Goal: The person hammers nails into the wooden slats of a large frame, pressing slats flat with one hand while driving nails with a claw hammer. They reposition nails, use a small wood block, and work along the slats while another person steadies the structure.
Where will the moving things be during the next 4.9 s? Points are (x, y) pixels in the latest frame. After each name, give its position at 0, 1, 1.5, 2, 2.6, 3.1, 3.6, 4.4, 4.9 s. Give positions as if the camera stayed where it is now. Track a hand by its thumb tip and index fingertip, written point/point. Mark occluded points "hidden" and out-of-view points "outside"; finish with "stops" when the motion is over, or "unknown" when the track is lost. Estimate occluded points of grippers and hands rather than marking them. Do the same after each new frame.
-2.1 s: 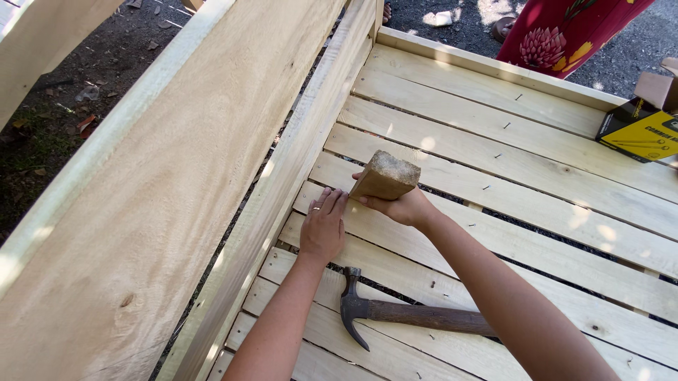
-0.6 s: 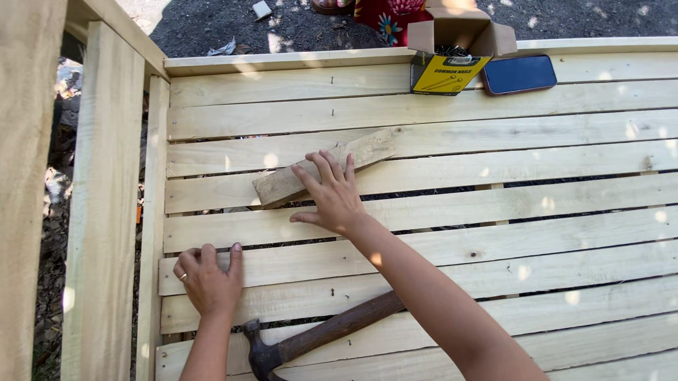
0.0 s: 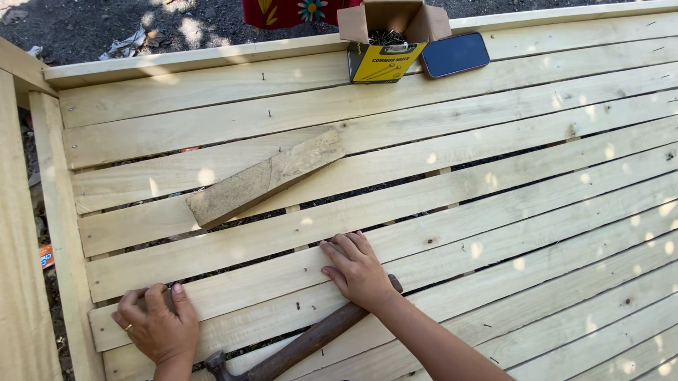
claw hammer with wooden handle: (300, 347) (300, 347) (300, 347) (295, 326) (152, 310) (134, 323) (132, 316) (146, 309) (159, 317)
long pale wooden slat: (408, 239) (400, 226) (393, 228) (385, 223) stops
left hand: (179, 289)/(165, 293) (193, 275)/(175, 267) (193, 272)/(179, 264) (193, 270)/(174, 260) (186, 308)/(167, 282) (191, 305)/(173, 282) (189, 305)/(174, 284) (186, 312)/(180, 307) (149, 324)/(135, 324)
right hand: (325, 269)/(323, 243) (327, 264)/(324, 227) (330, 265)/(329, 233) (319, 322)/(309, 295) (199, 299)/(208, 279) (178, 308)/(194, 286) (177, 300)/(196, 283) (182, 296)/(204, 279) (194, 306)/(214, 288)

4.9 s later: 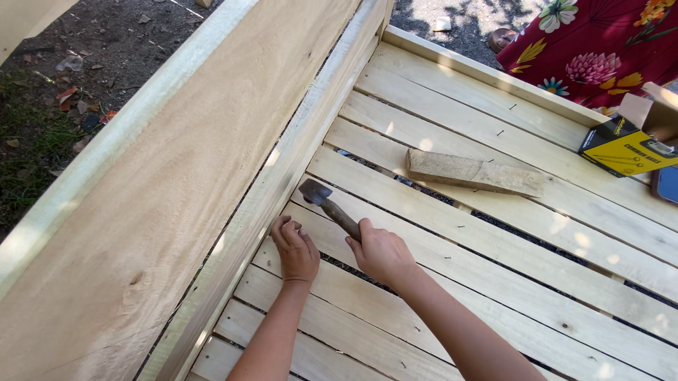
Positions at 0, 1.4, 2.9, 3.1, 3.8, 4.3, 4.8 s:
claw hammer with wooden handle: (352, 226) (358, 188) (371, 185) (365, 175) (395, 171) (373, 161) (459, 246)
left hand: (302, 230)/(298, 222) (324, 224)/(308, 198) (329, 204)/(321, 177) (329, 204)/(320, 177) (331, 203)/(325, 170) (331, 204)/(325, 169) (341, 203)/(336, 173)
right hand: (348, 241)/(366, 240) (352, 195)/(370, 196) (371, 198)/(386, 199) (365, 185)/(380, 184) (387, 174)/(403, 181) (368, 169)/(386, 173) (445, 251)/(461, 244)

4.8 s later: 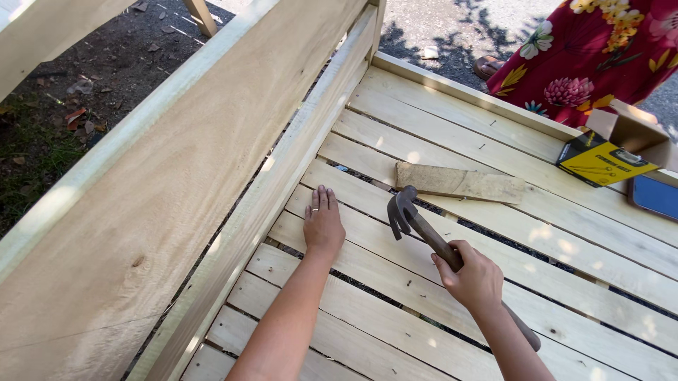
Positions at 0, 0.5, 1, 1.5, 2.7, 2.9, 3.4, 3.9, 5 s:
claw hammer with wooden handle: (445, 250) (482, 304) (486, 302) (486, 302) (486, 302) (486, 302) (486, 302) (449, 268) (381, 249)
small steel nail: hidden hidden hidden hidden hidden (634, 149) (447, 226) (358, 229) hidden
left hand: (334, 214)/(329, 185) (393, 254)/(392, 224) (398, 216)/(400, 190) (405, 227)/(410, 201) (407, 230)/(410, 208) (408, 228)/(410, 206) (414, 210)/(413, 202) (363, 231)/(371, 222) (312, 167)/(306, 171)
right hand: (433, 257)/(448, 250) (468, 310)/(480, 290) (478, 279)/(480, 271) (476, 246)/(486, 223) (602, 165)/(607, 163) (641, 153)/(641, 147) (456, 223)/(456, 209) (415, 241)/(429, 230) (362, 229)/(364, 225)

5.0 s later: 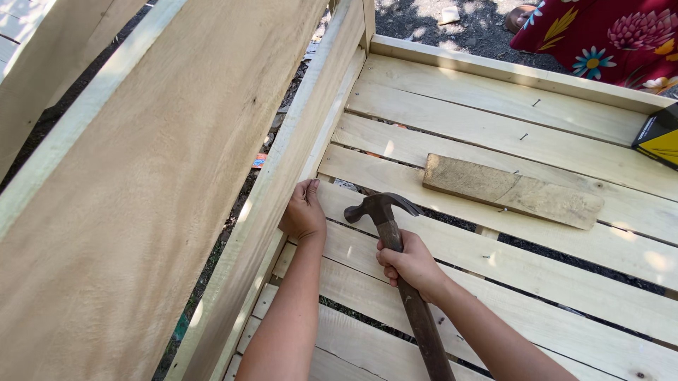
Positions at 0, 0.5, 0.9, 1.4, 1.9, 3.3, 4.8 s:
claw hammer with wooden handle: (404, 277) (404, 285) (402, 289) (402, 269) (392, 264) (343, 203) (362, 203)
left hand: (315, 180)/(310, 185) (313, 187)/(308, 189) (313, 187)/(309, 190) (319, 184)/(312, 187) (324, 185)/(315, 186) (317, 186)/(315, 186) (337, 223)/(333, 199)
right hand: (377, 254)/(380, 248) (376, 260)/(380, 252) (370, 263)/(374, 253) (362, 229)/(375, 223) (353, 219)/(363, 214) (333, 206)/(350, 208) (332, 197)/(349, 189)

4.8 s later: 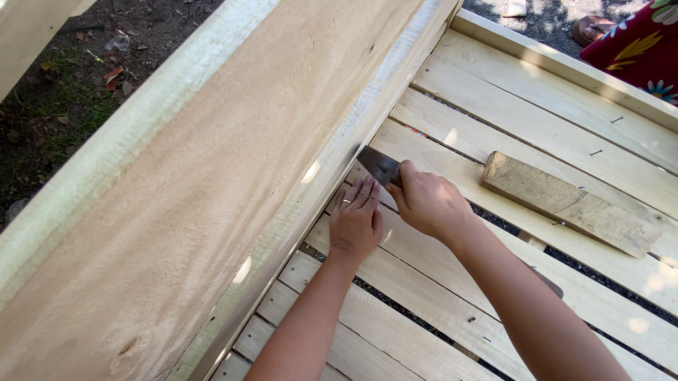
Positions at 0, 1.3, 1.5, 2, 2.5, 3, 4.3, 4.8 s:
claw hammer with wooden handle: (424, 196) (461, 206) (458, 209) (462, 207) (461, 207) (443, 181) (430, 186) (413, 177)
left hand: (375, 210)/(375, 184) (382, 213)/(375, 206) (381, 215)/(374, 211) (387, 211)/(377, 205) (386, 212)/(382, 204) (403, 222)/(403, 185) (419, 223)/(411, 185) (419, 226)/(415, 207)
right hand: (389, 183)/(407, 178) (391, 205)/(405, 193) (384, 209)/(402, 196) (390, 203)/(406, 191) (395, 201)/(410, 189) (415, 182)/(429, 185) (403, 187)/(416, 183) (392, 174)/(410, 170)

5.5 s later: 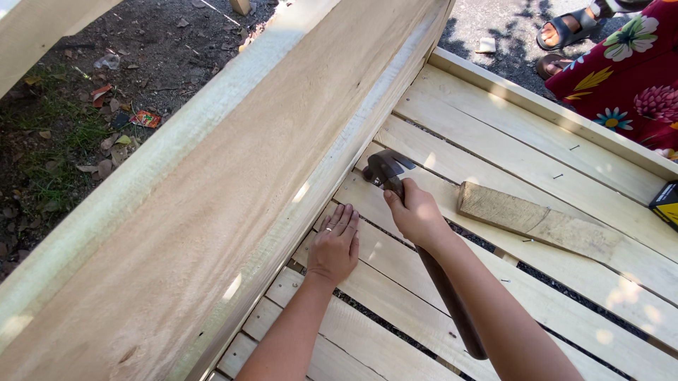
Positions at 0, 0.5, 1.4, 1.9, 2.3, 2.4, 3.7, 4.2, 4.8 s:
claw hammer with wooden handle: (424, 243) (393, 258) (383, 252) (390, 258) (386, 257) (387, 263) (391, 277) (470, 314) (474, 312)
left hand: (356, 233)/(356, 210) (354, 236)/(353, 207) (331, 241)/(331, 208) (333, 239)/(332, 206) (334, 243)/(340, 211) (335, 240)/(341, 209) (332, 250)/(333, 222) (370, 280)/(355, 244) (366, 285)/(354, 250)
right hand: (387, 193)/(398, 198) (372, 195)/(380, 204) (362, 183)/(375, 195) (366, 191)/(380, 203) (362, 187)/(378, 194) (367, 200)/(380, 207) (368, 226)/(385, 232) (426, 281)/(448, 277) (436, 281)/(455, 268)

